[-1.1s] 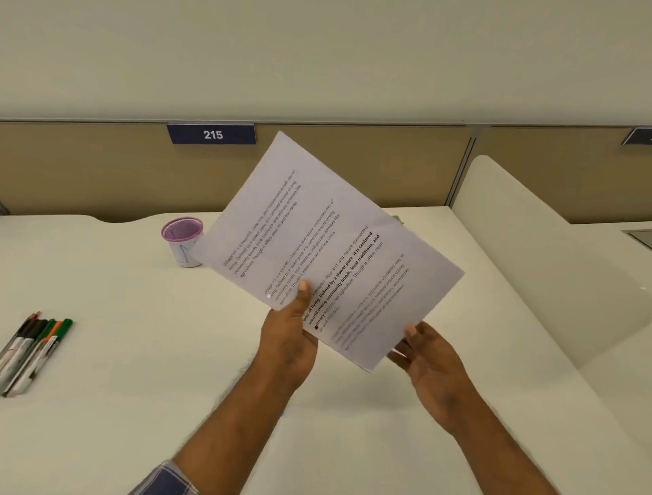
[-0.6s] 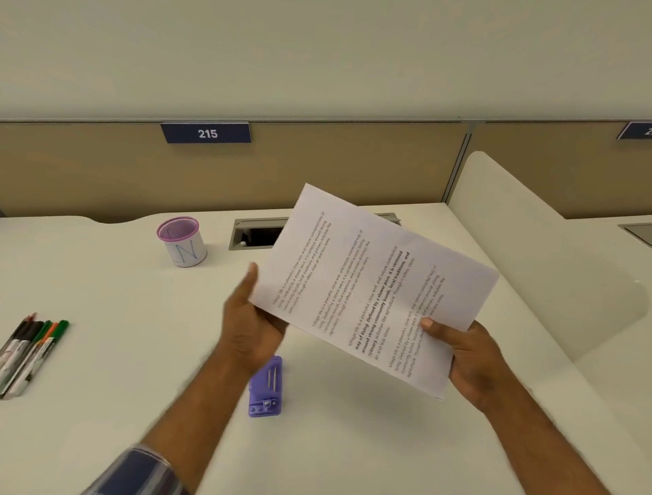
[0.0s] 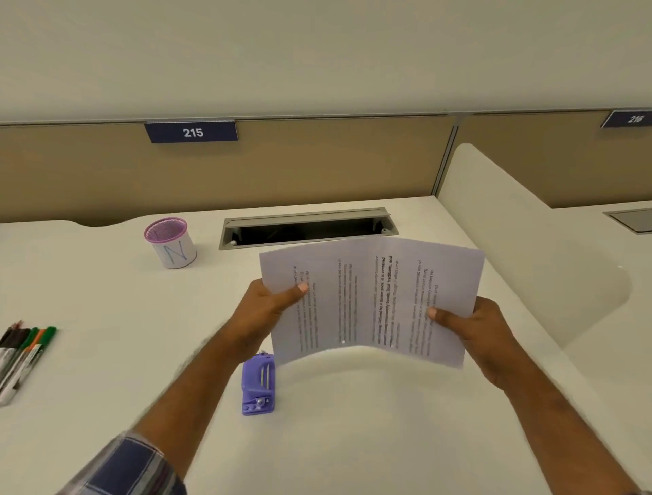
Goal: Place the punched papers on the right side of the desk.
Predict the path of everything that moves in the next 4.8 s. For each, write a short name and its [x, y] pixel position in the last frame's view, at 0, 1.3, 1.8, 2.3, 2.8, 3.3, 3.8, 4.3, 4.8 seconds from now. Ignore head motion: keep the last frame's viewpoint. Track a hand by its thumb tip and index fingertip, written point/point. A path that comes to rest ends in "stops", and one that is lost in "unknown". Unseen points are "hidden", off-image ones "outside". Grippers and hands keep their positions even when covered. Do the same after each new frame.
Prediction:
stack of printed white papers: [371, 296] [387, 301] [376, 292] [371, 289] [409, 299] [446, 272] [442, 278] [442, 276] [446, 267]
left hand: [307, 284]/[311, 276] [293, 260]/[266, 257] [345, 330]/[351, 323] [333, 318]/[343, 311] [372, 315]/[382, 312] [421, 279]/[421, 276] [417, 282]/[417, 282] [421, 287]/[417, 287] [337, 282]/[324, 268]
right hand: [429, 308]/[428, 296] [421, 342]/[419, 319] [393, 342]/[402, 317] [483, 310]/[440, 308] [470, 317]/[467, 314] [494, 281]/[493, 280] [498, 283]/[497, 285] [499, 282]/[504, 281] [425, 302]/[434, 287]

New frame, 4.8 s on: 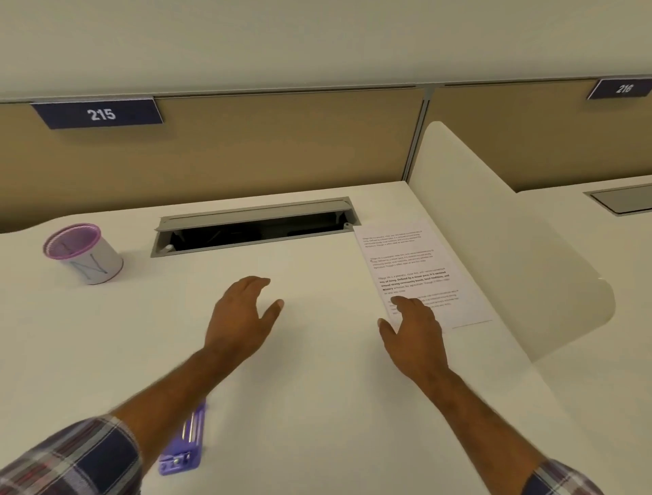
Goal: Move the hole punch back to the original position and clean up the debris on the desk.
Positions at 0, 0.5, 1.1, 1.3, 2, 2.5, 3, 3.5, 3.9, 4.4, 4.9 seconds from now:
purple hole punch: [185, 441] [185, 441] [182, 432] [177, 437] [212, 307] [215, 254] [214, 249] [203, 260] stops
tiny paper scrap: hidden hidden hidden hidden [190, 403] [190, 403] [190, 403] [190, 403] [190, 403] [192, 389] [137, 292]
left hand: [278, 301]/[266, 282] [152, 373]/[145, 344] [160, 385]/[147, 348] [158, 385]/[148, 348] [158, 386]/[150, 348] [156, 382]/[146, 345] [156, 381]/[146, 346] [157, 391]/[147, 353] [153, 382]/[148, 347] stops
right hand: [381, 320]/[394, 300] [248, 390]/[259, 344] [161, 480]/[167, 398] [157, 484]/[167, 406] [187, 322]/[223, 300] [192, 261]/[238, 248] [192, 257]/[242, 243] [216, 326]/[226, 313] [196, 402]/[195, 394] [200, 385]/[197, 390] [136, 286]/[145, 287]

